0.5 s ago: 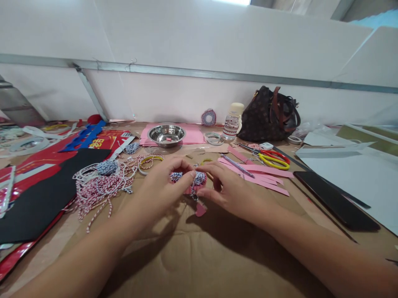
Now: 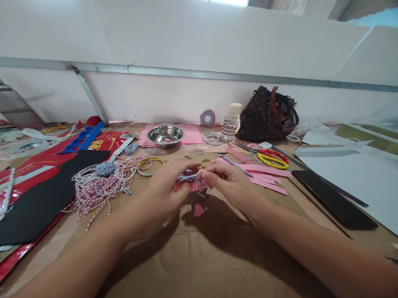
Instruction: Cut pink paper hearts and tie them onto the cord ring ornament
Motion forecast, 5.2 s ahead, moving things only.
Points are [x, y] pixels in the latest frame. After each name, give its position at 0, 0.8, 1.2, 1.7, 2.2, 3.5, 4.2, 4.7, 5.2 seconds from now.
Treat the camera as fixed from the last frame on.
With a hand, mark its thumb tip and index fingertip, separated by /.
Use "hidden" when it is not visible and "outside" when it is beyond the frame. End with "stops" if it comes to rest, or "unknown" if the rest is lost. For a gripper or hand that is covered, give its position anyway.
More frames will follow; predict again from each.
pink ring ornament woven with blue-white cord: [190, 180] [203, 179] [193, 183] [199, 180] [197, 181] [189, 180] [195, 168] [195, 172] [203, 162]
left hand: [192, 182]/[203, 169] [209, 202]/[207, 209] [191, 174]/[191, 175] [194, 186]/[198, 195] [193, 180]/[193, 186] [196, 178]/[198, 184] [159, 142]/[156, 149] [196, 171]/[196, 168] [159, 142]/[156, 139]
right hand: [201, 174]/[200, 183] [205, 168]/[203, 172] [202, 176]/[200, 183] [198, 187]/[193, 189] [197, 187]/[202, 185] [197, 176]/[188, 171] [213, 174]/[198, 165] [209, 181]/[194, 172] [217, 166]/[205, 155]

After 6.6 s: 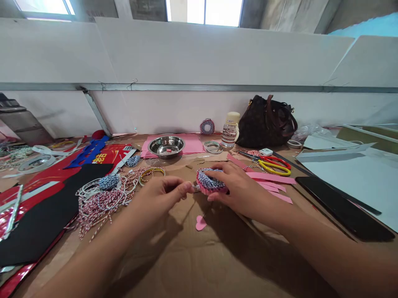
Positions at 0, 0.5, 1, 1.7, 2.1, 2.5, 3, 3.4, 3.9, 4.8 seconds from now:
left hand: [194, 184]/[192, 196] [203, 192]/[198, 209] [193, 181]/[191, 185] [197, 192]/[197, 196] [198, 191]/[199, 198] [197, 194]/[199, 196] [197, 195]/[199, 198] [197, 195]/[197, 201] [197, 191]/[196, 201] [199, 196]/[197, 206]
right hand: [211, 191]/[203, 174] [202, 197]/[195, 198] [205, 187]/[203, 190] [202, 191]/[199, 190] [203, 193]/[202, 195] [204, 192]/[202, 195] [203, 193]/[200, 196] [202, 196]/[199, 198] [202, 198]/[199, 198] [206, 195]/[204, 197]

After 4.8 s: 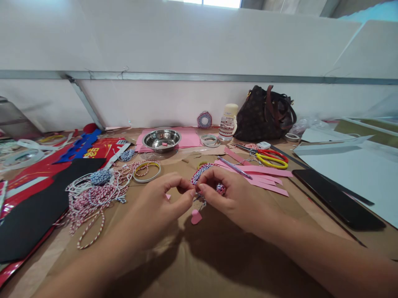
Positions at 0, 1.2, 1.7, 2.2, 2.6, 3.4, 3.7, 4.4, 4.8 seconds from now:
left hand: [193, 190]/[191, 200] [193, 190]/[191, 198] [188, 187]/[186, 195] [189, 187]/[187, 195] [188, 187]/[192, 187] [189, 188]/[190, 191] [191, 189]/[190, 195] [188, 189]/[188, 194] [188, 187]/[188, 191]
right hand: [201, 188]/[199, 191] [202, 187]/[199, 189] [199, 188]/[193, 187] [197, 193]/[194, 195] [199, 186]/[197, 192] [197, 189]/[195, 186] [200, 188]/[196, 188] [201, 182]/[199, 183] [199, 186]/[194, 190]

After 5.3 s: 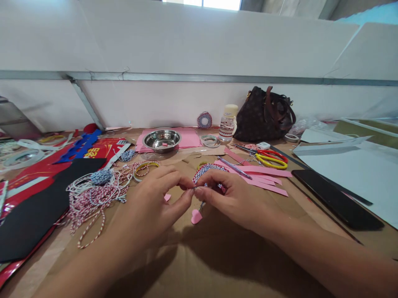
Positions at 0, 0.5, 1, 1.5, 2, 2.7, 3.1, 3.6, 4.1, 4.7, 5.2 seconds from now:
left hand: [189, 189]/[192, 193] [189, 188]/[190, 192] [190, 191]/[192, 194] [190, 191]/[191, 195] [188, 187]/[188, 192] [188, 191]/[189, 196] [185, 184]/[186, 189] [183, 181]/[183, 187] stops
right hand: [195, 188]/[194, 195] [199, 184]/[195, 183] [198, 193]/[195, 191] [197, 187]/[197, 190] [202, 183]/[194, 183] [200, 179]/[199, 187] [203, 182]/[195, 186] [200, 183]/[196, 178] [203, 184]/[200, 180] [199, 185]/[194, 186] [196, 192]/[193, 197]

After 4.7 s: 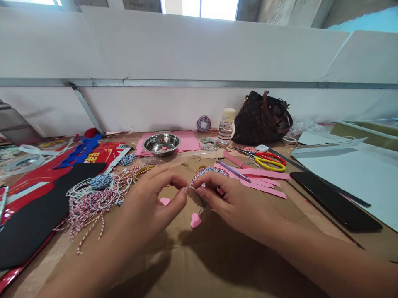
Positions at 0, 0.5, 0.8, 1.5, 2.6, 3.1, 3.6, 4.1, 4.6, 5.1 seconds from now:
pink ring ornament woven with blue-white cord: [208, 178] [209, 179] [205, 181] [209, 179] [205, 185] [204, 179] [204, 181] [207, 174] [206, 169] [203, 170]
left hand: [182, 188]/[185, 192] [182, 187]/[182, 192] [183, 189]/[185, 194] [177, 181]/[178, 188] [178, 184]/[179, 188] [175, 177]/[175, 183] stops
right hand: [198, 189]/[193, 190] [194, 196]/[192, 201] [200, 179]/[196, 189] [195, 193]/[188, 187] [204, 174]/[197, 176] [198, 186]/[195, 192] [202, 172]/[195, 172] [203, 198]/[191, 200] [197, 177]/[194, 191] [194, 178]/[193, 186]

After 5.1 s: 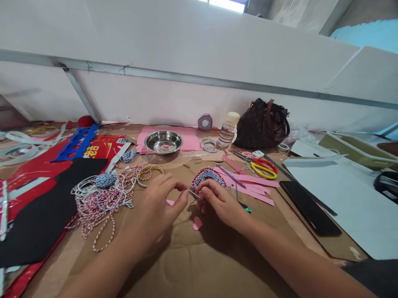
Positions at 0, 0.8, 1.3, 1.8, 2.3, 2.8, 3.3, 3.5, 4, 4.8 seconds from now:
right hand: [200, 189]/[197, 195] [201, 205]/[199, 207] [205, 196]/[201, 202] [207, 190]/[205, 185] [203, 204]/[200, 208] [209, 189]/[203, 196] [210, 191]/[205, 190] [214, 196]/[204, 193] [203, 203]/[199, 202] [209, 190]/[205, 197]

